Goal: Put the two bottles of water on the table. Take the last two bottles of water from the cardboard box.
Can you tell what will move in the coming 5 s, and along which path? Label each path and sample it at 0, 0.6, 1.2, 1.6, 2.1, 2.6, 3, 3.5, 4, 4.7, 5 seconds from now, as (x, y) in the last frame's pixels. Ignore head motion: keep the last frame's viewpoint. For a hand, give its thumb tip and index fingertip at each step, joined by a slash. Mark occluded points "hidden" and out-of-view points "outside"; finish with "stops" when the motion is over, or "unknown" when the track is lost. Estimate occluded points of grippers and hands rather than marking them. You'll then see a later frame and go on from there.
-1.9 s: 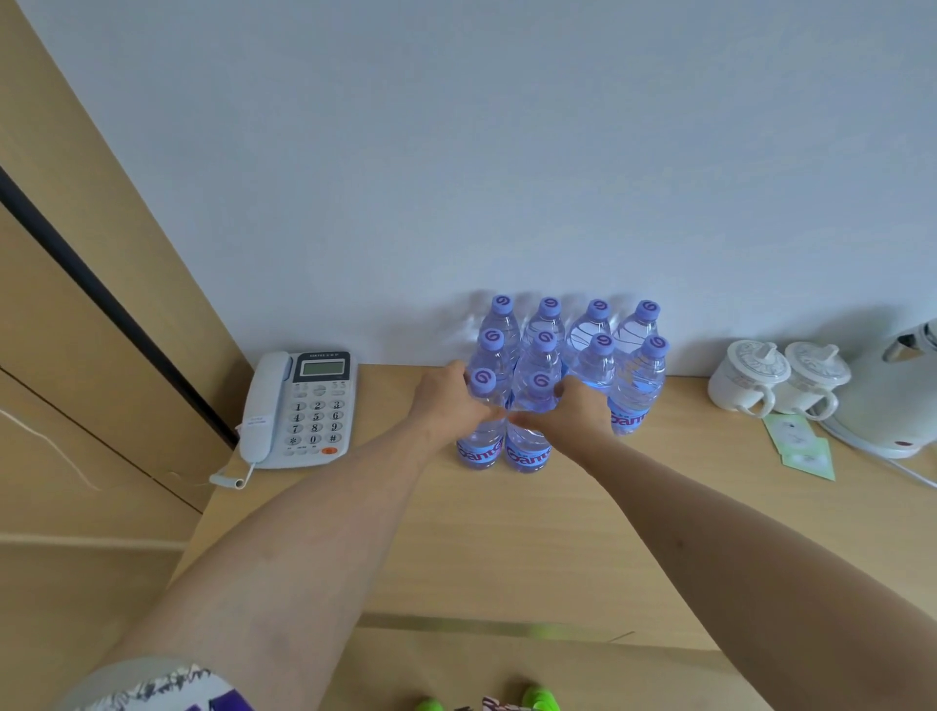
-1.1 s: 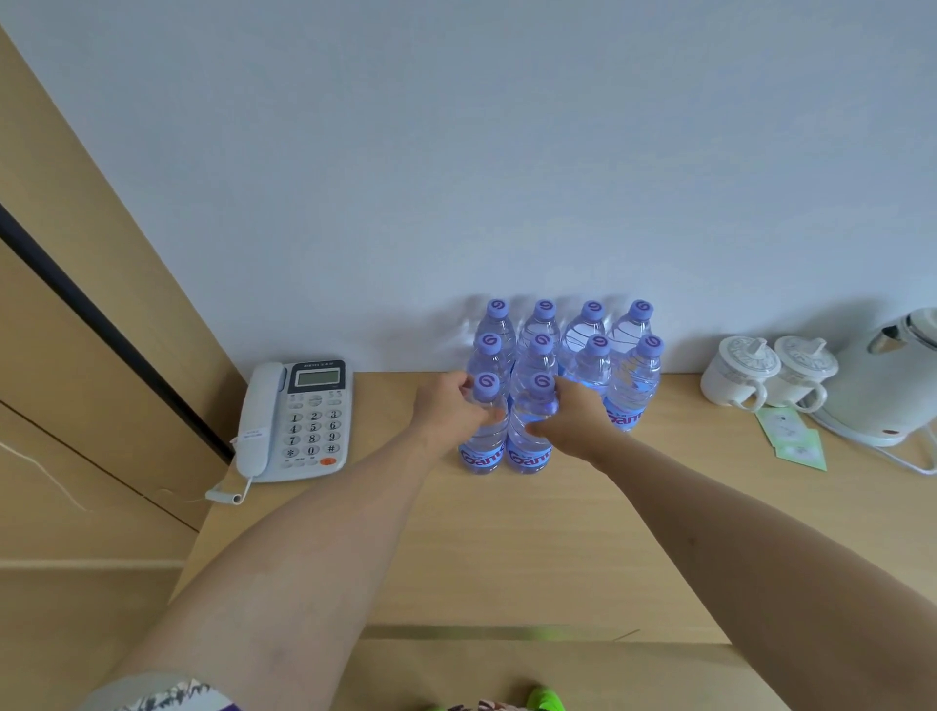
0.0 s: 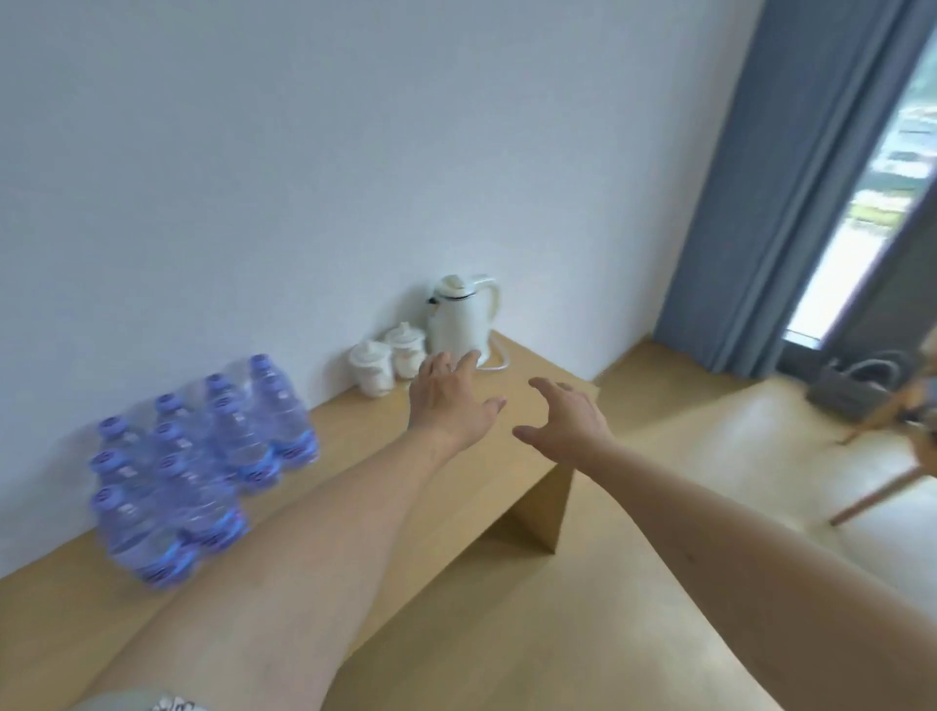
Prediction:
left hand: (504, 396)/(472, 354) outside outside outside outside outside outside outside outside outside outside
right hand: (513, 426)/(532, 376) outside outside outside unknown

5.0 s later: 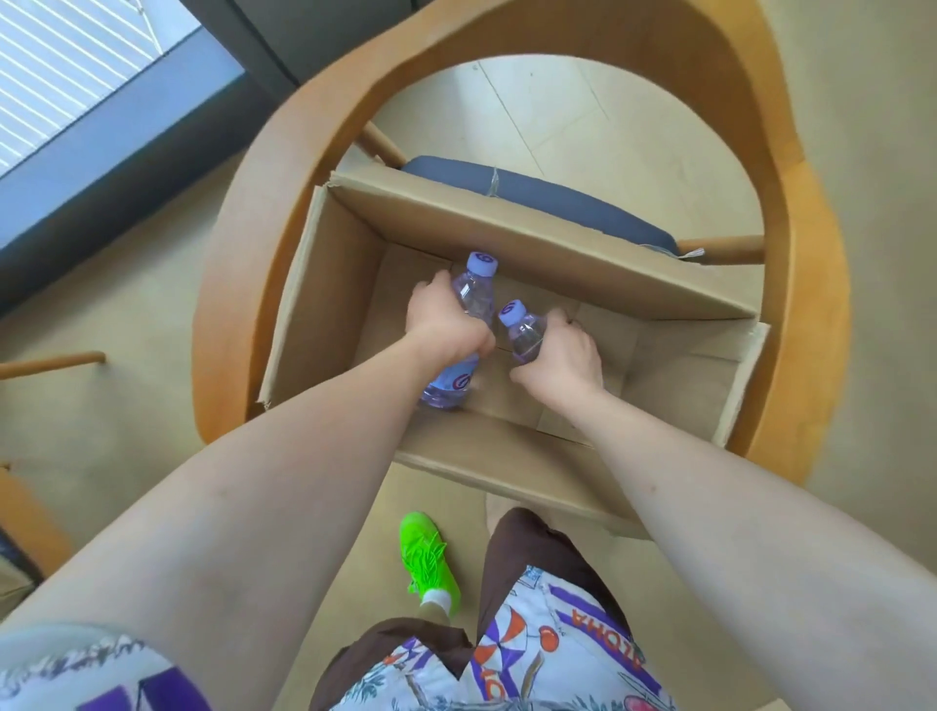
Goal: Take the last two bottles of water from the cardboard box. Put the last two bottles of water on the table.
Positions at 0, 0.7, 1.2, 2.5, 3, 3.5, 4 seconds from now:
clear water bottle with blue cap: (461, 331) (25, 551) hidden outside outside outside outside
clear water bottle with blue cap: (531, 346) (370, 439) hidden outside outside outside outside
left hand: (487, 343)/(460, 302) (162, 482)/(41, 371) unknown
right hand: (517, 372)/(543, 333) (259, 478)/(325, 367) unknown

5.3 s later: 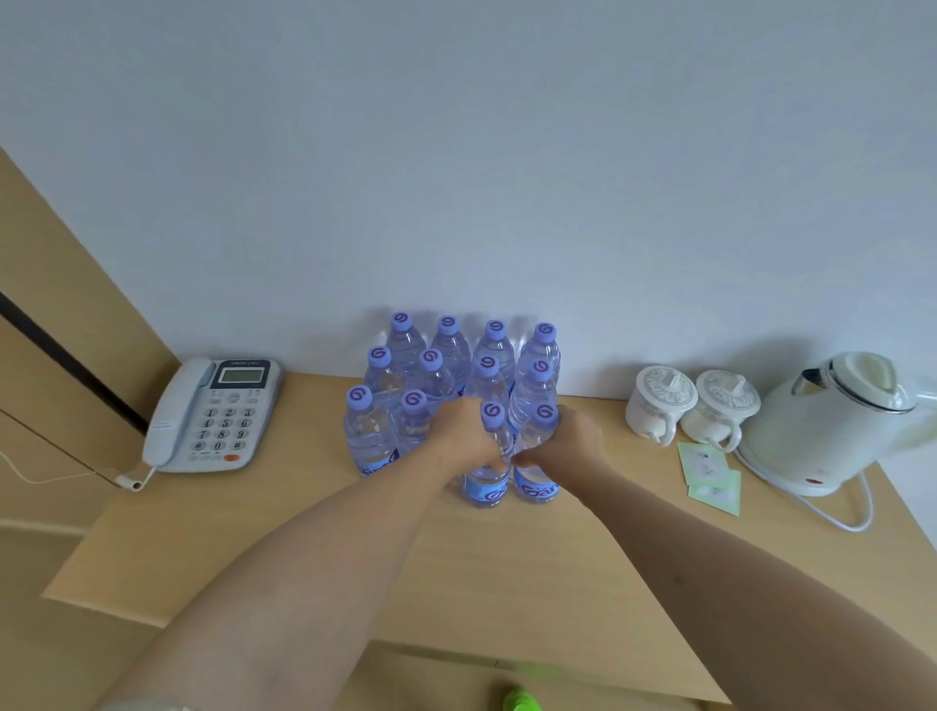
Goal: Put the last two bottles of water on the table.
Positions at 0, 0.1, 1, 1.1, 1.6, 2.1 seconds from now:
clear water bottle with blue cap: (489, 456) (489, 458) (474, 447) (473, 446) (474, 446) (469, 455)
clear water bottle with blue cap: (539, 454) (539, 455) (523, 453) stops
left hand: (509, 469)/(489, 442) (513, 459)/(488, 439) (471, 424)/(488, 406) (472, 424)/(488, 406) (468, 424)/(485, 407) (477, 436)/(479, 385)
right hand: (509, 463)/(535, 434) (511, 461)/(542, 432) (499, 452)/(537, 428) (497, 451)/(536, 427) (495, 449)/(538, 424) (518, 460)/(549, 426)

